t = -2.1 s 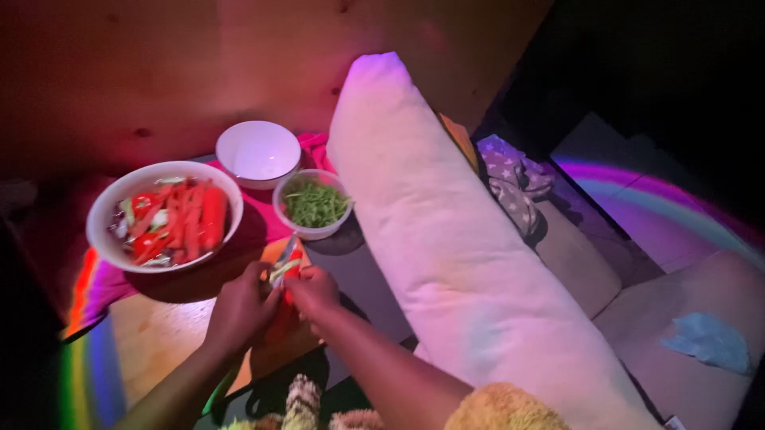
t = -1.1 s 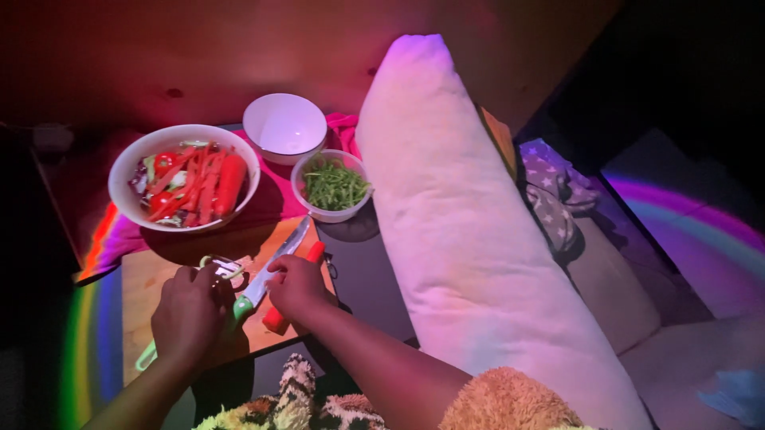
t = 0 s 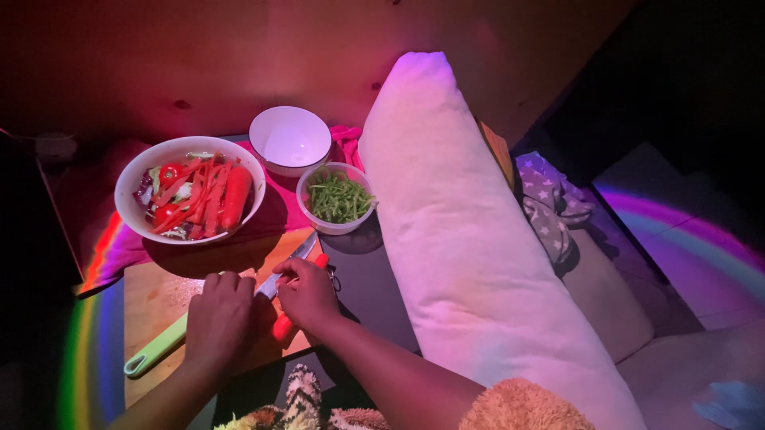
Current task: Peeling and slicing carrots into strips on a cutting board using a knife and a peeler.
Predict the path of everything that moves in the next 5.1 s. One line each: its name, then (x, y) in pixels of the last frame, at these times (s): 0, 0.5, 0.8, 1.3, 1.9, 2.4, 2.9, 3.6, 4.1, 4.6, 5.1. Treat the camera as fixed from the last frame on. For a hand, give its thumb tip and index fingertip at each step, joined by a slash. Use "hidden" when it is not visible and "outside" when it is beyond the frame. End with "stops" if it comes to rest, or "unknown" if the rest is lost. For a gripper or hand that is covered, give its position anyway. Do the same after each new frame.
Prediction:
green-handled kitchen knife: (270, 284) (261, 290) (247, 279) (214, 190) (230, 181) (199, 169) (207, 137) (218, 141) (229, 140) (246, 138) (218, 165)
thick carrot: (235, 197) (235, 197) (235, 197) (235, 197) (235, 202) (235, 205) (239, 154) (237, 161) (240, 165) (228, 155) (259, 155)
left hand: (257, 305)/(247, 293) (248, 315)/(251, 292) (239, 308)/(239, 275) (207, 243)/(209, 224) (237, 210)/(231, 209) (216, 190)/(198, 205) (249, 172)/(232, 197) (262, 185)/(242, 189) (262, 171)/(255, 179) (249, 166)/(242, 191) (240, 200)/(205, 205)
right hand: (281, 284)/(278, 273) (289, 282)/(287, 276) (266, 252)/(275, 253) (249, 228)/(244, 205) (248, 212)/(266, 197) (244, 211)/(239, 217) (235, 205)/(226, 172) (249, 208)/(229, 181) (249, 205)/(232, 187) (252, 188)/(251, 176) (253, 177)/(275, 160)

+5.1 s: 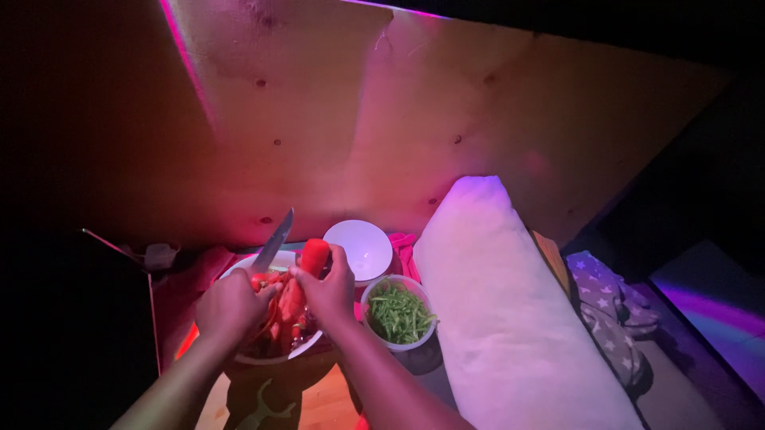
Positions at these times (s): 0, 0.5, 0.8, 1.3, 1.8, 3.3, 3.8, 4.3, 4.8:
light green vegetable peeler: (257, 417) (257, 417) (257, 417) (257, 417) (257, 417) (257, 417) outside (189, 384) (248, 278)
green-handled kitchen knife: (263, 259) (277, 258) (265, 262) (281, 259) (250, 259) (316, 399) outside stops
thick carrot: (306, 270) (308, 280) (292, 289) (290, 287) (296, 284) (328, 378) (303, 386) (291, 328) (297, 307)
left hand: (279, 286)/(246, 290) (306, 286)/(298, 276) (306, 297)/(280, 294) (300, 287)/(276, 288) (261, 270)/(249, 270) (316, 413)/(293, 387) (284, 411)/(255, 362) (223, 364)/(216, 333) (263, 285)/(262, 269)
right hand: (294, 269)/(315, 250) (311, 256)/(300, 264) (295, 262)/(275, 268) (303, 257)/(294, 263) (298, 259)/(287, 267) (316, 361)/(342, 343) (289, 367)/(307, 345) (305, 293)/(289, 297) (303, 268)/(281, 283)

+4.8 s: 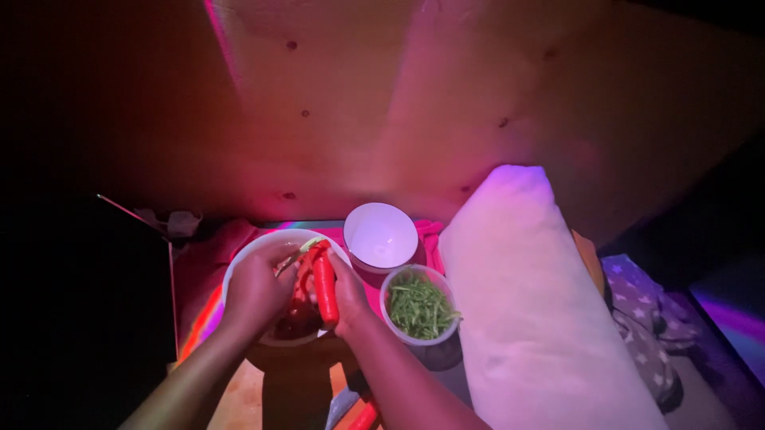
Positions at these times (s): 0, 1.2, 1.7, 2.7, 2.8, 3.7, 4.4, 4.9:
light green vegetable peeler: (290, 258) (299, 245) (315, 276) (294, 291) (294, 293) (288, 253) (279, 263) (281, 266)
thick carrot: (324, 288) (322, 297) (325, 277) (324, 260) (325, 258) (323, 296) (329, 282) (328, 287)
left hand: (295, 264)/(294, 248) (286, 271)/(283, 268) (302, 287)/(300, 282) (288, 303)/(281, 296) (286, 304)/(280, 299) (281, 263)/(285, 254) (285, 268)/(290, 254) (273, 275)/(276, 256)
right hand: (332, 250)/(310, 263) (323, 264)/(309, 266) (328, 244)/(310, 252) (334, 234)/(332, 232) (336, 232)/(329, 230) (326, 265)/(315, 267) (331, 257)/(318, 254) (331, 261)/(320, 255)

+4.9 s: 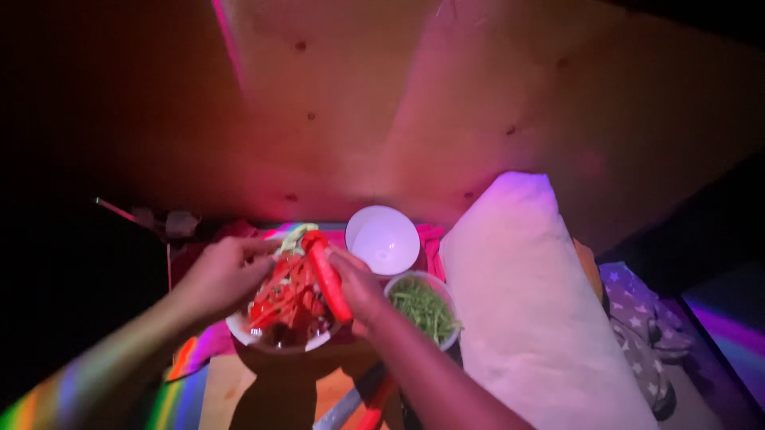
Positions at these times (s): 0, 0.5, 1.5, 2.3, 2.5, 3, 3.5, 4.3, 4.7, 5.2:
light green vegetable peeler: (280, 248) (291, 257) (294, 274) (287, 242) (289, 244) (283, 245) (287, 243) (312, 277) (286, 246) (292, 237)
thick carrot: (326, 278) (319, 282) (339, 239) (321, 281) (323, 283) (323, 284) (317, 280) (340, 244) (327, 274) (324, 275)
left hand: (271, 262)/(275, 245) (286, 268)/(287, 270) (292, 283)/(298, 295) (282, 248)/(282, 244) (278, 250)/(280, 249) (273, 250)/(276, 246) (274, 254)/(275, 254) (301, 283)/(299, 284) (280, 253)/(278, 247) (285, 247)/(282, 246)
right hand: (330, 252)/(319, 246) (320, 253)/(308, 255) (348, 222)/(339, 222) (327, 255)/(316, 251) (328, 255)/(317, 251) (328, 256)/(316, 260) (322, 251)/(308, 257) (348, 223)/(334, 226) (334, 245)/(318, 252) (328, 249)/(316, 253)

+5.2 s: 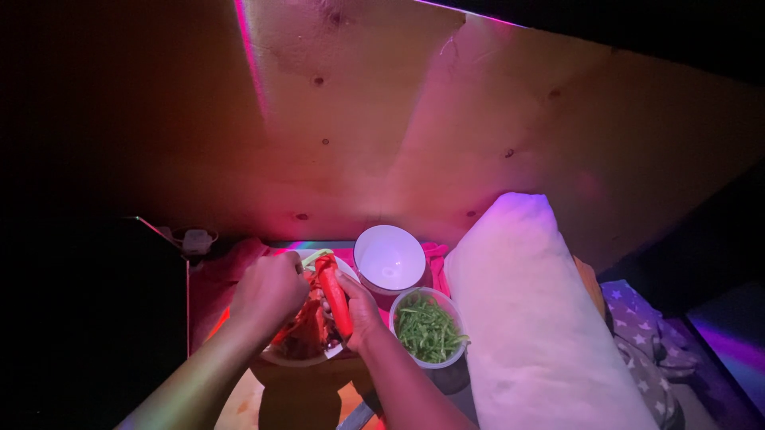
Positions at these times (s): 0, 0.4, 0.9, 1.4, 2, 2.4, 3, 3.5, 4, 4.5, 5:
light green vegetable peeler: (306, 262) (304, 265) (324, 291) (298, 266) (306, 261) (302, 267) (323, 291) (310, 307) (301, 269) (303, 265) (303, 261)
thick carrot: (336, 297) (326, 295) (344, 266) (344, 272) (336, 297) (335, 304) (341, 273) (350, 278) (339, 299) (337, 301) (329, 297)
left hand: (299, 272)/(295, 271) (303, 279)/(293, 275) (308, 302)/(311, 300) (287, 274)/(288, 266) (303, 273)/(296, 269) (294, 279)/(291, 276) (324, 299)/(318, 299) (297, 308)/(295, 316) (290, 281)/(297, 271) (289, 277)/(295, 281) (302, 273)/(292, 279)
right hand: (340, 271)/(327, 275) (333, 264)/(323, 262) (354, 246)/(338, 250) (356, 252)/(336, 259) (339, 270)/(325, 282) (338, 275)/(325, 290) (351, 254)/(334, 261) (362, 261)/(342, 269) (344, 272)/(326, 292) (340, 273)/(326, 286) (331, 267)/(317, 271)

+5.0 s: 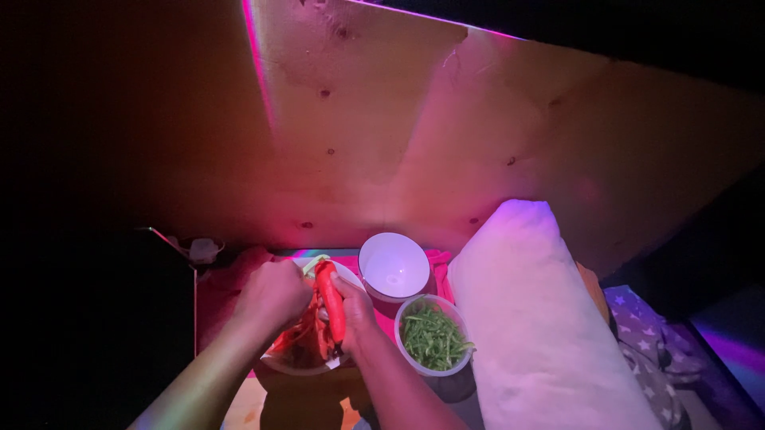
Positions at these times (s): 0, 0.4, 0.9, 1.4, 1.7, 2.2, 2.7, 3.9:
light green vegetable peeler: (306, 268) (301, 265) (303, 266) (309, 273) (310, 271) (313, 276) (335, 305) (307, 267)
thick carrot: (332, 302) (333, 297) (337, 301) (339, 309) (338, 306) (333, 297) (359, 276) (333, 307)
left hand: (306, 279)/(295, 285) (294, 276)/(293, 277) (295, 283)/(295, 275) (297, 283)/(303, 280) (298, 285)/(300, 289) (312, 290)/(308, 288) (318, 306)/(314, 307) (302, 278)/(302, 265)
right hand: (334, 273)/(320, 277) (333, 269)/(322, 276) (340, 272)/(326, 284) (341, 280)/(326, 290) (338, 275)/(324, 280) (338, 270)/(325, 273) (366, 255)/(351, 263) (339, 279)/(318, 285)

